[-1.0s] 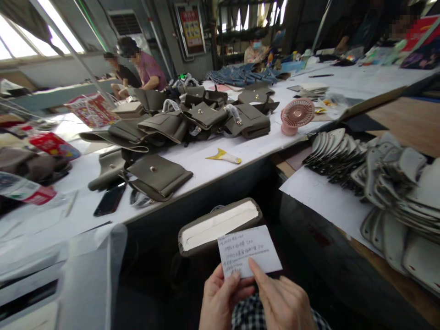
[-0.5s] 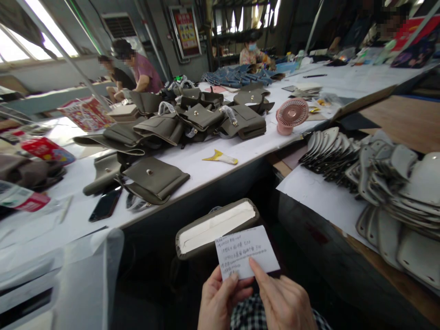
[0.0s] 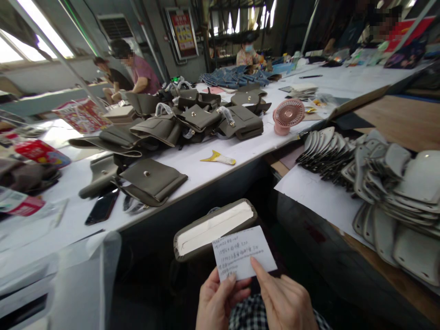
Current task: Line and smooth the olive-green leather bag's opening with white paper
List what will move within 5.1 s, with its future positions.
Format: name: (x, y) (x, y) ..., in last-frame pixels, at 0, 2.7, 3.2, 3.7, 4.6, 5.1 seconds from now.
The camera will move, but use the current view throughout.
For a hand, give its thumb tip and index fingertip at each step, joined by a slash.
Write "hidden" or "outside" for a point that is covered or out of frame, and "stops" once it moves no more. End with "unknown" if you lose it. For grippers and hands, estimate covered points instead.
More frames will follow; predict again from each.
left hand: (241, 271)/(235, 264) (229, 267)/(230, 257) stops

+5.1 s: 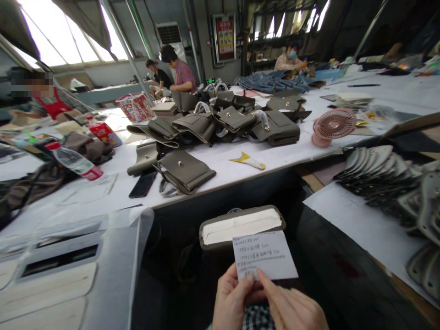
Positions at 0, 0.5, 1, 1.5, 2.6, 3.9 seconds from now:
left hand: (256, 270)/(257, 260) (252, 272)/(251, 256) stops
right hand: (274, 296)/(259, 272) (254, 276)/(240, 251) (254, 277)/(240, 252) (257, 282)/(242, 258) (256, 280)/(243, 256) (257, 271)/(242, 246)

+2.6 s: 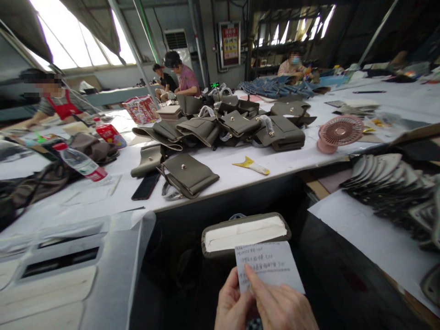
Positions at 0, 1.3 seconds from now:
right hand: (262, 293)/(247, 267) (262, 284)/(247, 256)

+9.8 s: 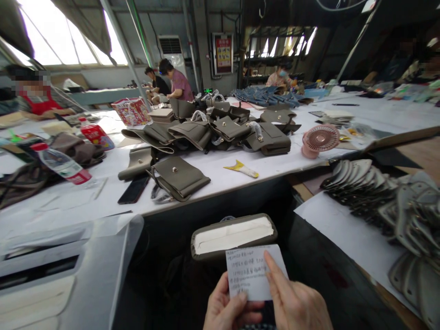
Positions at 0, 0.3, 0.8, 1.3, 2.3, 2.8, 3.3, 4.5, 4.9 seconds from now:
white handwritten paper note: (256, 273) (257, 273) (257, 272) (256, 273) (253, 272) (251, 271) (249, 271) stops
left hand: (252, 290)/(244, 273) (253, 290)/(245, 272) (251, 290)/(244, 272) (250, 289)/(245, 272) (247, 290)/(242, 272) (242, 290)/(239, 271) (244, 290)/(237, 272) (240, 287)/(234, 269) (241, 287)/(236, 269)
right hand: (274, 280)/(268, 254) (275, 282)/(270, 254) (272, 282)/(268, 253) (271, 283)/(268, 254) (268, 282)/(263, 254) (262, 278)/(258, 253) (261, 279)/(257, 252) (255, 276)/(253, 249) (256, 277)/(253, 250)

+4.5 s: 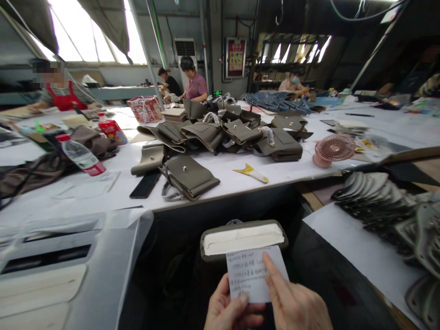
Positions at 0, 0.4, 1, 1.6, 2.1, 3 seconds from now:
right hand: (271, 283)/(266, 256) (272, 284)/(267, 257) (272, 284)/(266, 257) (284, 287)/(281, 259) (286, 282)/(279, 260) (275, 281)/(267, 270)

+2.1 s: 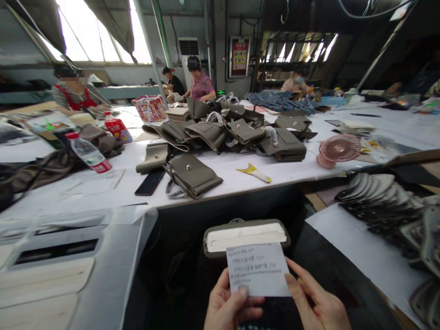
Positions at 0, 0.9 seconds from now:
right hand: (288, 280)/(281, 258) (277, 278)/(269, 267)

